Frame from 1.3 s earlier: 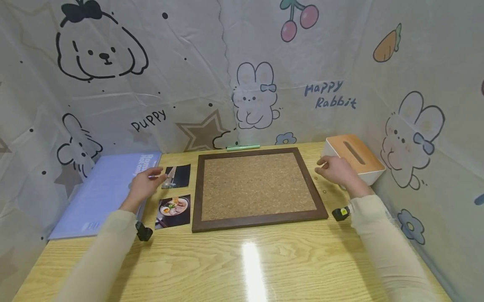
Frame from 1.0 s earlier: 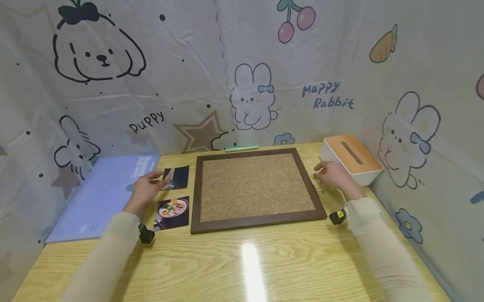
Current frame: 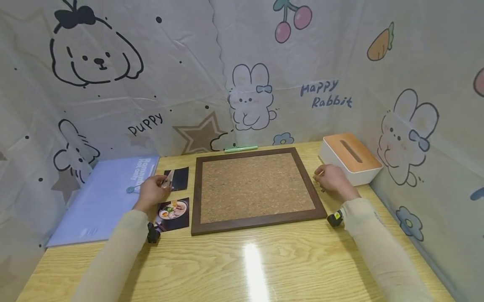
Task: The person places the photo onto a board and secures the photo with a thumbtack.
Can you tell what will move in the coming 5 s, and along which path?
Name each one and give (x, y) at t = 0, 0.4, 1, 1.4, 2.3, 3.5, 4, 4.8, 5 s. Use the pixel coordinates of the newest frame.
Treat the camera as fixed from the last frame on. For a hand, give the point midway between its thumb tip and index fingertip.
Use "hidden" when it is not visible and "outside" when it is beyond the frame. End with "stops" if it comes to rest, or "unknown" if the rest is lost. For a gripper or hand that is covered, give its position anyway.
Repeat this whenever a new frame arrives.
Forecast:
dark photo with beige cone shape: (175, 179) (175, 180) (175, 181) (175, 181) (177, 178) (216, 194) (219, 197) stops
red thumbtack: (315, 179) (314, 179) (314, 177) (312, 176) (300, 169) (266, 173) (249, 177) (227, 187) (224, 188)
left hand: (170, 180) (172, 183) (168, 184) (167, 183) (169, 179) (207, 193) (210, 198) stops
right hand: (312, 175) (312, 178) (313, 176) (311, 172) (300, 168) (265, 172) (249, 176) (227, 186) (225, 187)

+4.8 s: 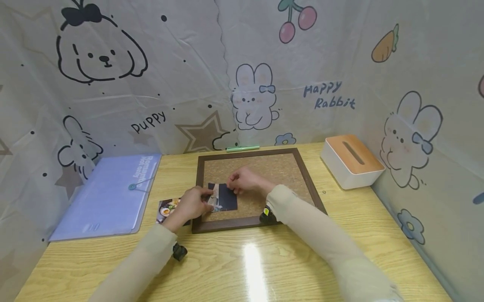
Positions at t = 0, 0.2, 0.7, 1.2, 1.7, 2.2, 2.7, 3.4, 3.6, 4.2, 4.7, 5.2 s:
left hand: (214, 198) (214, 197) (215, 198) (215, 199) (216, 199) (215, 199) (215, 199) (211, 193) (208, 191) (196, 187) (180, 191) (173, 203)
right hand: (229, 185) (226, 186) (225, 187) (226, 186) (226, 186) (226, 186) (228, 187) (244, 183) (249, 182) (266, 180) (279, 180) (291, 179)

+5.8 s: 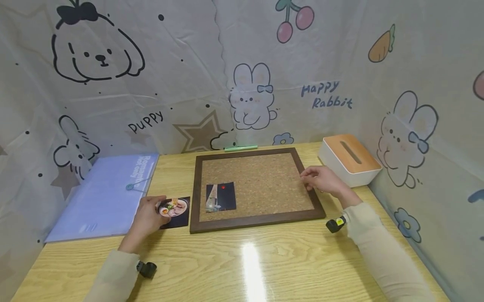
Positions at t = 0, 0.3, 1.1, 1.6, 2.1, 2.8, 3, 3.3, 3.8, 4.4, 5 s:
ramen bowl photo: (174, 212) (175, 212) (174, 208) (175, 201) (176, 192) (199, 189) (209, 187) (222, 185) (237, 185) (255, 191) (265, 192)
dark thumbtack: hidden hidden (321, 191) (322, 190) (319, 185) (310, 178) (304, 175) (299, 174) (290, 171) (284, 171) (277, 174)
left hand: (170, 207) (169, 207) (164, 201) (163, 191) (162, 185) (188, 180) (198, 180) (209, 179) (226, 179) (243, 182) (252, 185)
right hand: (300, 177) (308, 181) (318, 189) (320, 190) (317, 184) (308, 175) (304, 173) (297, 173) (289, 171) (283, 170) (277, 173)

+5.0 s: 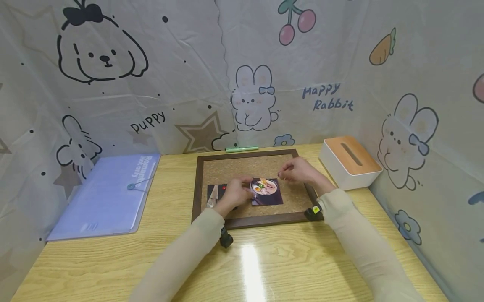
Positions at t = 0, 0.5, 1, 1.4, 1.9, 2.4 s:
dark thumbtack: (278, 175) (271, 181) (267, 183) stops
right hand: (278, 174) (271, 180) stops

